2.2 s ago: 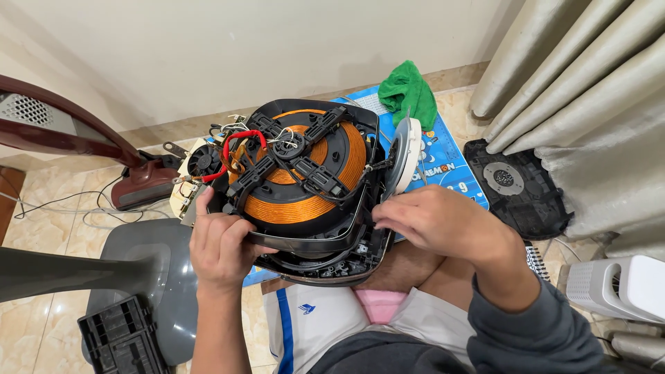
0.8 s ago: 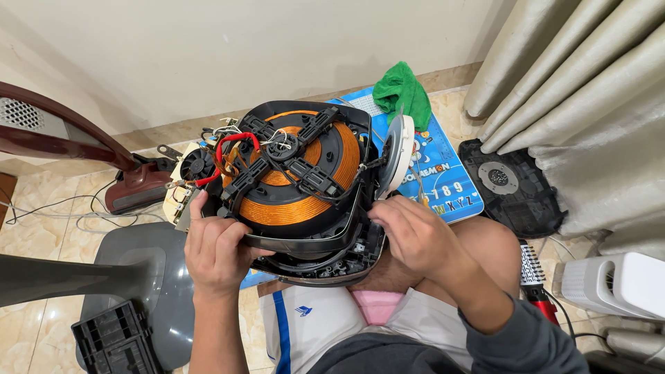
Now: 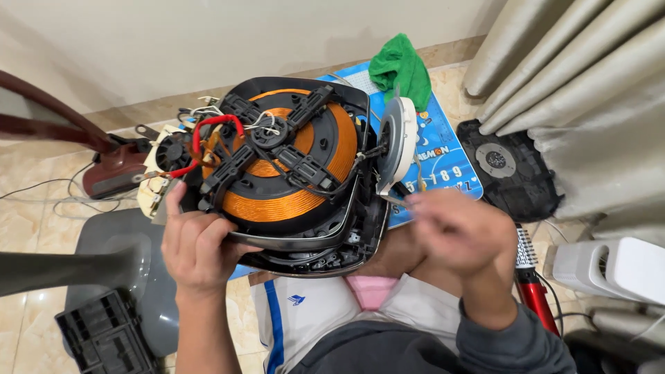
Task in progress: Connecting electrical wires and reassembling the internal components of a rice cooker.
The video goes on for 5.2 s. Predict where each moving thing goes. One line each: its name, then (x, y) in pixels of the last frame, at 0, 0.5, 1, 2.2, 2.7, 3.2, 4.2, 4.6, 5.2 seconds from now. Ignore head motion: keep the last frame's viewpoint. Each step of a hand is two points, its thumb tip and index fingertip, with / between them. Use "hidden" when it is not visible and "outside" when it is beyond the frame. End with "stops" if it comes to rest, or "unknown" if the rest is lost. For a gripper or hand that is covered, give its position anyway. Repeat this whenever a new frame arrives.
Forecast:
black inner frame with copper induction coil: (281, 161) (276, 159) (282, 154) (297, 148) (293, 150) (293, 146) (291, 143) (294, 141) (303, 142)
dark rice cooker outer housing: (294, 213) (294, 213) (294, 213) (263, 222) (261, 222) (264, 220) (292, 222) (291, 220) (296, 222)
left hand: (265, 242)/(229, 222) (260, 225)/(225, 222) (266, 227)/(232, 222) (162, 258)/(145, 243) (177, 258)/(168, 253) (205, 272)/(193, 272) (269, 296)/(248, 302) (241, 297)/(227, 308) (247, 309)/(237, 307)
right hand: (424, 199)/(424, 204) (517, 162)/(517, 158) (522, 151)/(519, 152) (342, 207)/(349, 186) (336, 213)/(347, 197) (349, 212)/(357, 186) (361, 201)/(358, 156) (360, 203)/(357, 143) (353, 217)/(363, 139)

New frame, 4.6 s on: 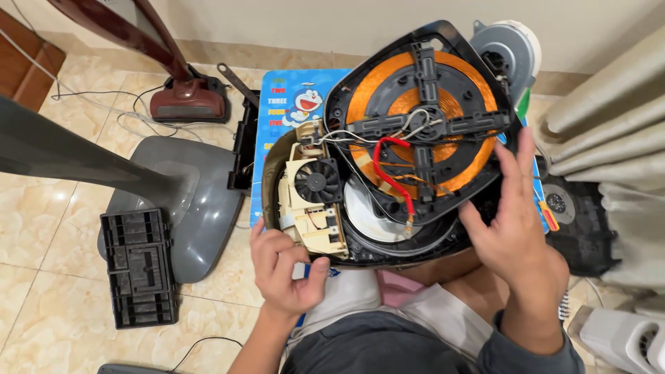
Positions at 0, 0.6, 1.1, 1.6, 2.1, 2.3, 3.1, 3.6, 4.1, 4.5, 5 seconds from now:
black inner frame with copper induction coil: (421, 123) (426, 126) (419, 121) (418, 122) (420, 127) (425, 126) (447, 116) (423, 89) (416, 80) (406, 83) (393, 85)
cream circuit board module with black fan: (314, 197) (314, 197) (314, 197) (317, 200) (317, 203) (316, 209) (310, 201) (306, 180) (289, 163) (278, 144) (280, 192)
dark rice cooker outer housing: (376, 199) (379, 202) (374, 209) (385, 215) stops
left hand: (325, 257)/(307, 263) (328, 270)/(310, 264) (342, 262)/(303, 239) (355, 252)/(294, 201) (358, 264)/(321, 209) (350, 277)/(318, 219) (335, 270)/(282, 217) (310, 218)/(258, 154) (269, 162)/(244, 112) (237, 122)/(233, 76) (264, 214)/(220, 138)
right hand: (467, 204)/(496, 144) (452, 216)/(500, 142) (450, 226)/(504, 129) (442, 219)/(510, 133) (466, 188)/(485, 167) (477, 192)/(481, 185) (491, 165)/(507, 183) (475, 152)/(486, 141) (466, 134)/(486, 111) (442, 141)/(473, 105) (446, 141)/(469, 112)

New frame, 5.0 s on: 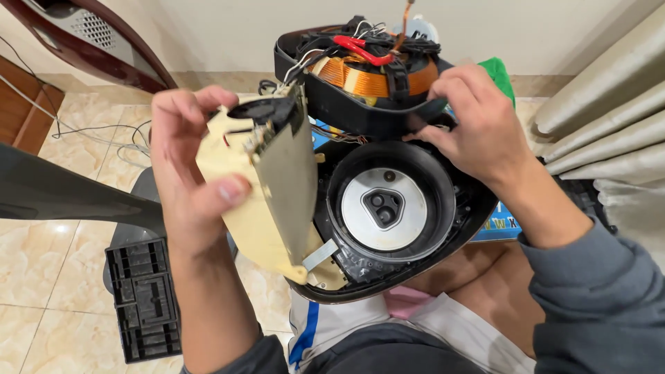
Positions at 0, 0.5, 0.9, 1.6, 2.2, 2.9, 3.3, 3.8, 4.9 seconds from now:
black inner frame with copper induction coil: (364, 78) (382, 87) (375, 93) (384, 89) (373, 94) (377, 97) (377, 98) (382, 96) (374, 101)
cream circuit board module with black fan: (262, 179) (291, 215) (298, 211) (320, 200) (324, 224) stops
left hand: (240, 185)/(198, 120) (304, 283)/(237, 206) (323, 273)/(259, 221) (356, 254)/(289, 214) (357, 274)/(308, 241) (310, 172)/(297, 142) (318, 167)/(301, 144) (314, 167)/(307, 142) (310, 178)/(298, 147)
right hand: (418, 127)/(434, 96) (435, 152)/(449, 134) (428, 156)/(438, 146) (432, 152)/(441, 138) (431, 151)/(436, 137) (428, 137)/(430, 138) (424, 138)/(430, 139) (439, 140)/(435, 144) (429, 150)/(430, 152)

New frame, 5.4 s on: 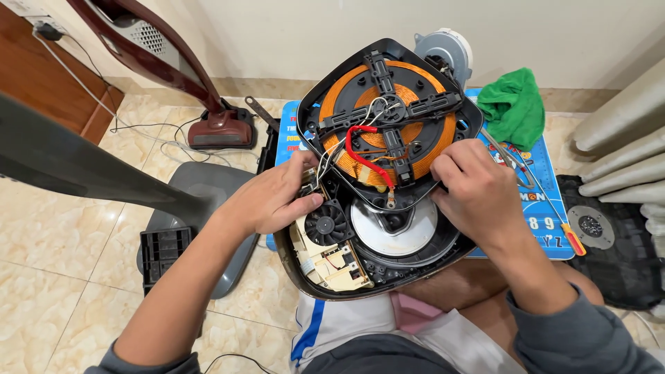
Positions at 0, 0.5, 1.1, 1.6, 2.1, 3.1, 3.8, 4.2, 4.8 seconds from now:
black inner frame with copper induction coil: (389, 123) (387, 120) (380, 128) (380, 134) (388, 152) (373, 144) (382, 131) stops
cream circuit board module with black fan: (328, 237) (329, 237) (321, 237) (319, 235) (315, 238) (315, 249) (320, 234) stops
left hand: (317, 200)/(310, 167) (314, 198)/(309, 168) (308, 200)/(303, 166) (305, 204)/(302, 166) (305, 211)/(299, 174) (300, 217)/(285, 203) (307, 202)/(308, 169) (307, 194)/(312, 170) (298, 145)/(288, 125)
right hand: (442, 172)/(442, 176) (440, 177)/(441, 175) (436, 181)/(434, 175) (437, 181)/(435, 174) (447, 196)/(445, 190) (448, 175)/(459, 165) (428, 194)/(449, 178) (440, 196)/(455, 177) (441, 194)/(453, 176)

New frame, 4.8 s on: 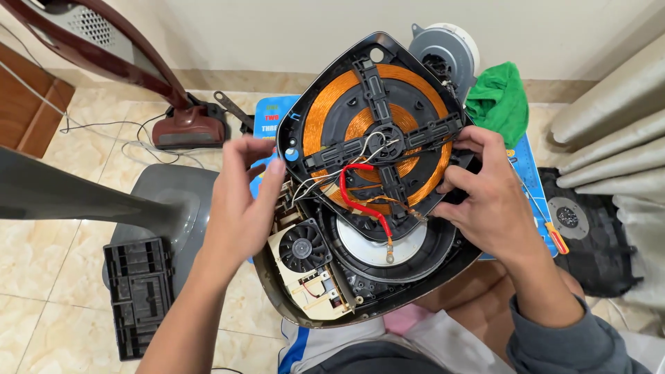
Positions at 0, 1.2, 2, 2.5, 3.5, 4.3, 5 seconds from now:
left hand: (280, 167)/(267, 143) (305, 136)/(293, 107) (302, 138)/(290, 109) stops
right hand: (432, 206)/(444, 188) (420, 211)/(445, 194) (434, 208)/(444, 197) (434, 209)/(448, 196) (415, 221)/(449, 196) (402, 259)/(403, 232) (401, 259)/(398, 241)

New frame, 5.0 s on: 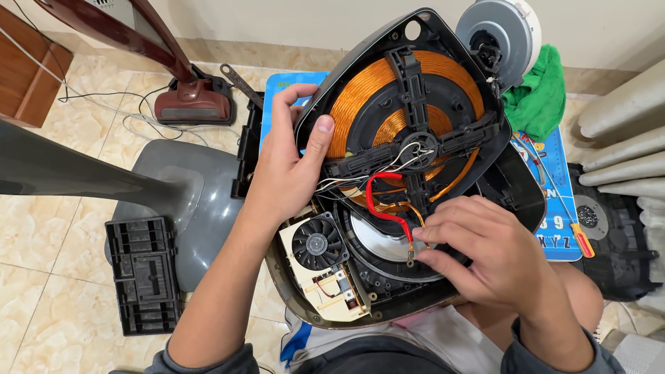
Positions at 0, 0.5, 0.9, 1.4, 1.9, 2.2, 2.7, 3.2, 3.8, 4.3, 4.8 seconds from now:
black inner frame with copper induction coil: (403, 118) (405, 123) (402, 123) (403, 122) (396, 121) (396, 122) (400, 128) (408, 145) (412, 151) (406, 162) (402, 164)
left hand: (327, 122)/(315, 92) (327, 121)/(316, 89) (329, 120)/(314, 85) (328, 121)/(313, 85) (327, 117)/(314, 84) (326, 118)/(313, 86) (308, 113)/(316, 86) (299, 121)/(317, 90) (313, 122)/(329, 97) (339, 53)/(369, 81) (394, 34)/(415, 67)
right hand: (420, 257)/(419, 237) (414, 261)/(417, 231) (429, 210)/(437, 149) (464, 184)/(524, 118) (502, 126)/(503, 108) (495, 122)/(489, 113) (509, 118)/(499, 116) (528, 146)/(525, 131) (520, 157)/(521, 143) (515, 157)/(514, 144) (508, 157)/(507, 144)

